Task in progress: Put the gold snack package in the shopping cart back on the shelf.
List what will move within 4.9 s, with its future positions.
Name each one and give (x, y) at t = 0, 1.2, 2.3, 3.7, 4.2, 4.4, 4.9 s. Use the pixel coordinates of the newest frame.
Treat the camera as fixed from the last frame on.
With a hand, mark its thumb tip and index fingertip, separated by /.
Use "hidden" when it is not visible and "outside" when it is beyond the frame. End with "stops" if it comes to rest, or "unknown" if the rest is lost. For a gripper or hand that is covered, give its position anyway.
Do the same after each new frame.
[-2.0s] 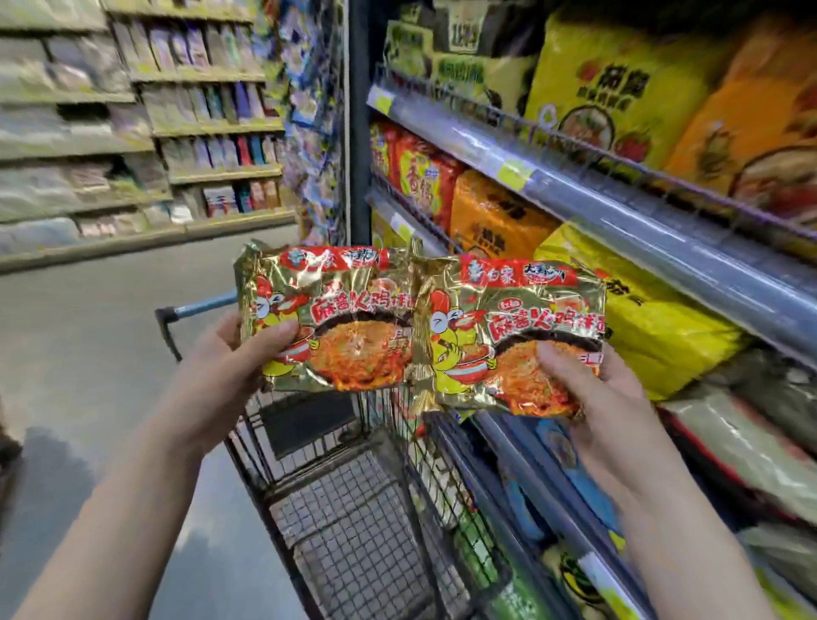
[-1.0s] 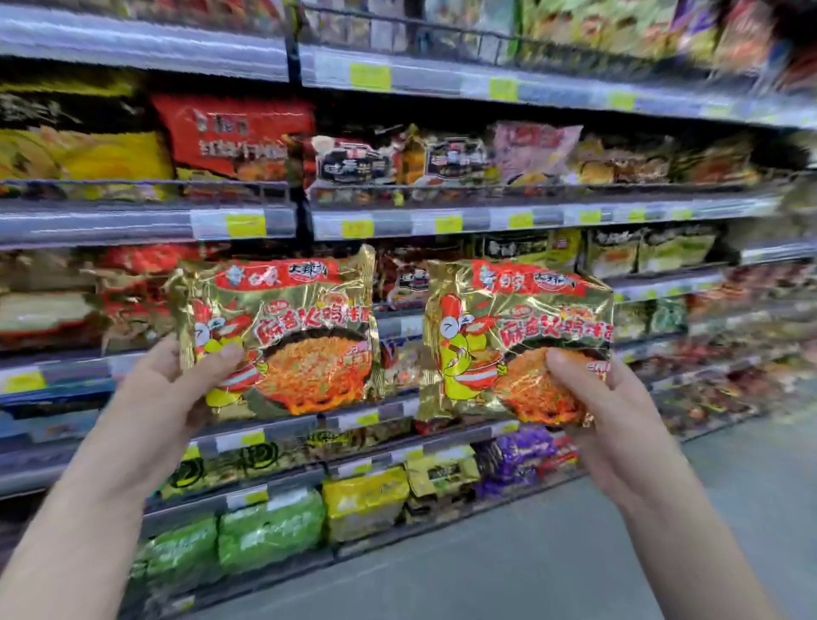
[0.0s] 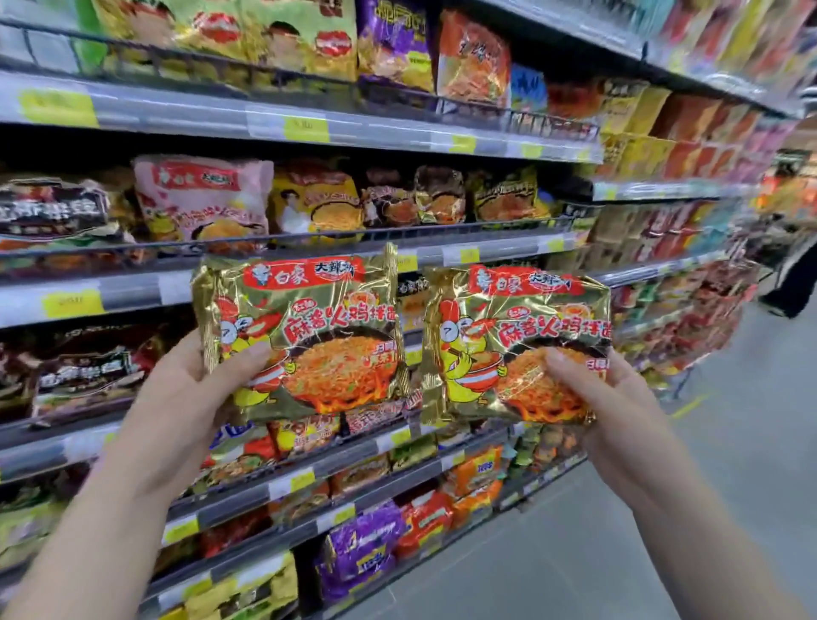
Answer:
gold noodle packet: (304, 334) (470, 234) (469, 215) (470, 200) stops
gold noodle packet: (516, 344) (472, 188) (461, 196) hidden hidden hidden hidden
left hand: (270, 342)/(271, 323) (492, 232)/(438, 232) (466, 218)/(452, 210) (465, 204)/(442, 193) (435, 203)/(426, 197) (438, 205)/(426, 201) (437, 204)/(432, 201)
right hand: (550, 365)/(545, 332) (486, 185)/(478, 188) (473, 199)/(483, 188) (490, 207)/(490, 195) (500, 203)/(493, 197) stops

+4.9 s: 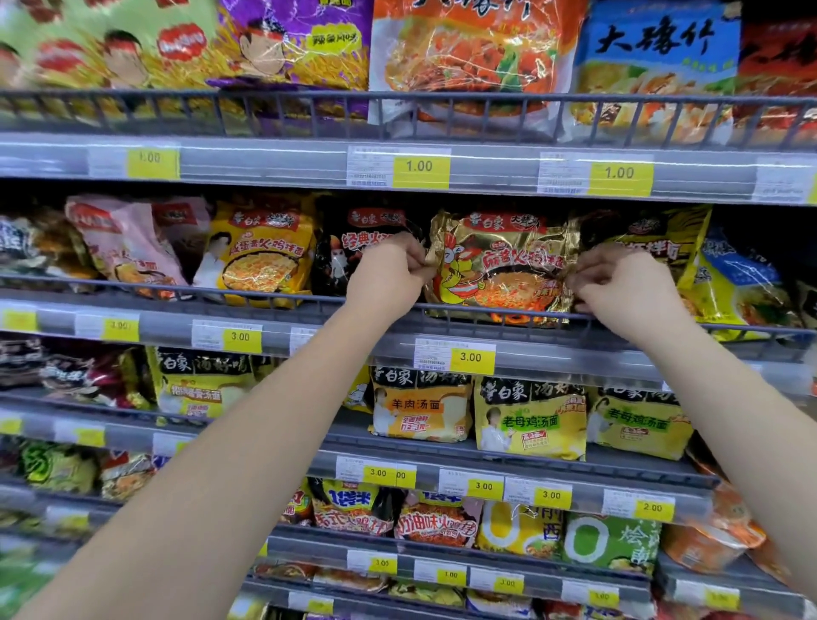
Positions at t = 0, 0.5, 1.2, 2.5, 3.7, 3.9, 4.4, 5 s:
yellow and black pork bone noodle packet: (202, 384) (202, 384) (202, 384) (211, 380) (254, 386) stops
yellow-green chicken soup noodle packet: (531, 417) (531, 417) (531, 417) (531, 417) (531, 417) (527, 406) (520, 400) (522, 402)
left hand: (434, 268)/(423, 262) (306, 326)/(308, 323) (127, 389)/(130, 380) (154, 361)/(154, 359) (465, 432)/(462, 428) (477, 409)/(470, 404) (469, 396)/(465, 396) (466, 401)/(458, 394)
right hand: (569, 282)/(570, 274) (509, 325)/(514, 298) (245, 392)/(255, 387) (260, 373)/(263, 378) (598, 455)/(602, 453) (592, 421)/(596, 418) (572, 423)/(579, 419) (577, 428)/(587, 427)

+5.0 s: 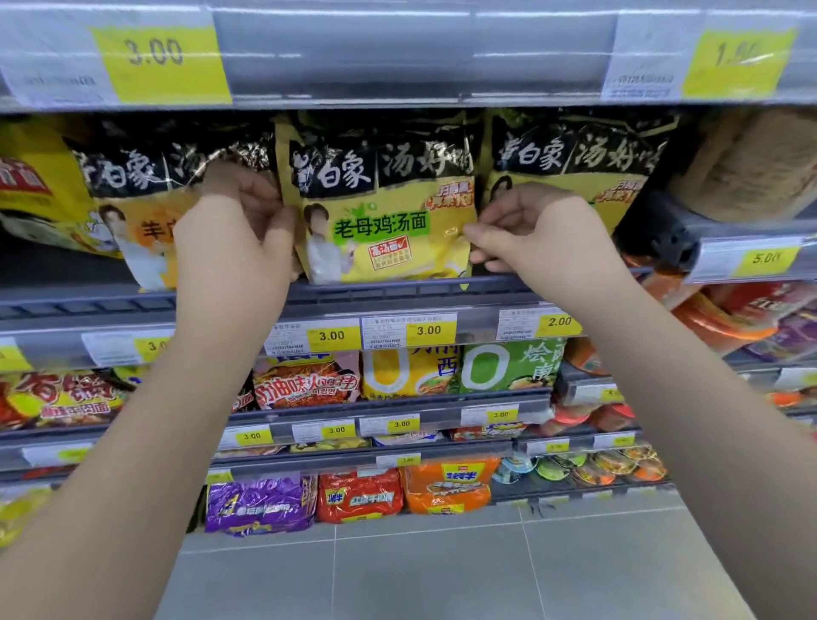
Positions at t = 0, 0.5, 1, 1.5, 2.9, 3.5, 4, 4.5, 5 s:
yellow-green chicken soup noodle packet: (577, 166) (592, 181) (595, 181) (614, 187) (542, 206) stops
left hand: (279, 207)/(266, 199) (534, 241)/(515, 192) (544, 236)/(518, 185) (569, 244)/(540, 202) unknown
right hand: (467, 229)/(482, 226) (625, 232)/(645, 192) (604, 244)/(615, 197) (607, 254)/(618, 206) unknown

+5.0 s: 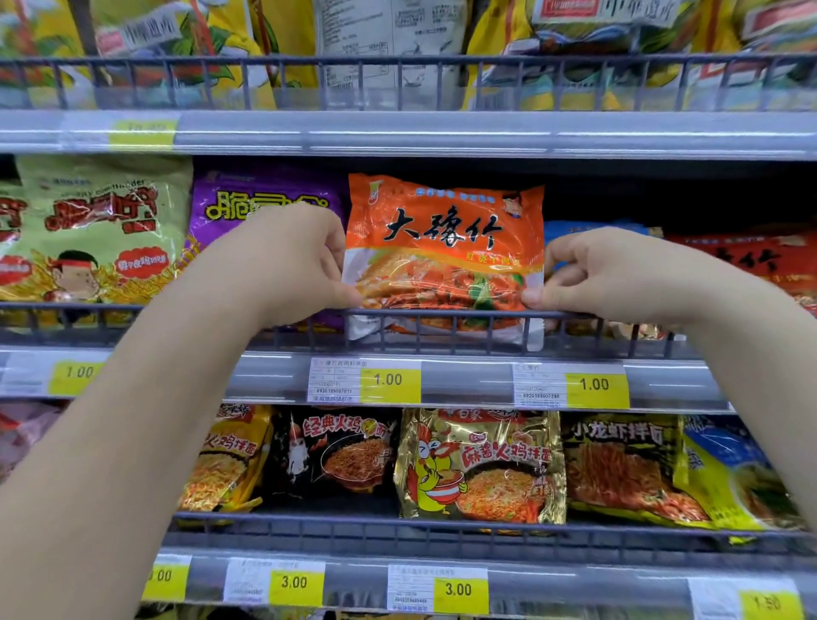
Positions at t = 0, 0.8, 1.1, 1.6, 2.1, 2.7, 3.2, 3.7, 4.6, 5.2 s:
blue noodle packet: (600, 234) (600, 234) (600, 234) (631, 266) (639, 270) (662, 266) stops
red noodle packet: (753, 266) (753, 266) (753, 266) (753, 266) (753, 266) (766, 285) (745, 275) (738, 274) (747, 281) (758, 273)
left hand: (363, 298)/(338, 275) (543, 291)/(529, 291) (627, 280)/(609, 302) (674, 289)/(628, 343) (645, 278)/(591, 332) (816, 287)/(718, 321) (769, 280)/(724, 327) (701, 265)/(674, 247) (723, 276)/(700, 284) (710, 271)/(726, 286)
right hand: (515, 291)/(528, 291) (693, 273)/(709, 275) (760, 260)/(770, 258) (688, 288)/(713, 334) (723, 275)/(706, 320) (806, 287)/outside (772, 304)/outside (788, 305)/outside (795, 305)/(808, 221) outside

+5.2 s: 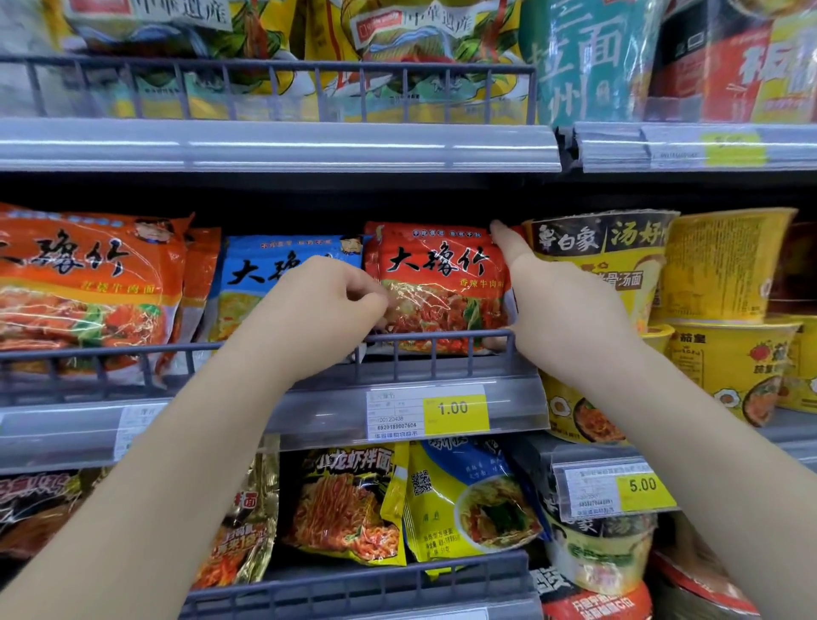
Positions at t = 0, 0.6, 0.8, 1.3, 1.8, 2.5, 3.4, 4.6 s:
left hand: (383, 289)/(406, 303) (395, 292)/(351, 340) (394, 285)/(372, 328) (312, 274)/(336, 292) outside outside outside outside
right hand: (531, 309)/(504, 200) (494, 312)/(488, 235) (498, 309)/(498, 262) (424, 270)/(422, 270) outside outside outside outside

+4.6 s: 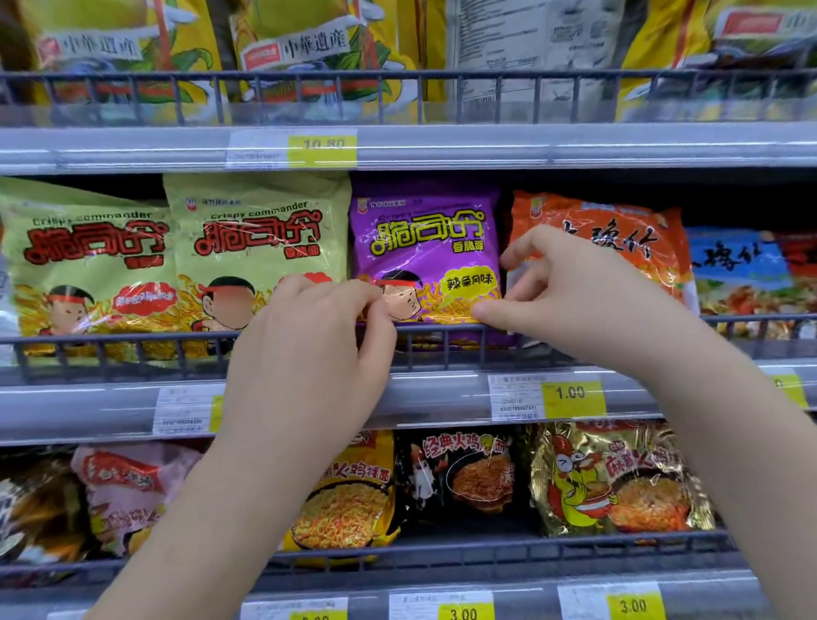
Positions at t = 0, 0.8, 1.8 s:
purple snack packet: (428, 262) (435, 246) (435, 246)
left hand: (376, 301)/(381, 302) (315, 278)/(329, 286) (191, 320)/(215, 296)
right hand: (471, 305)/(500, 271) (479, 271)/(505, 260) (334, 280)/(352, 263)

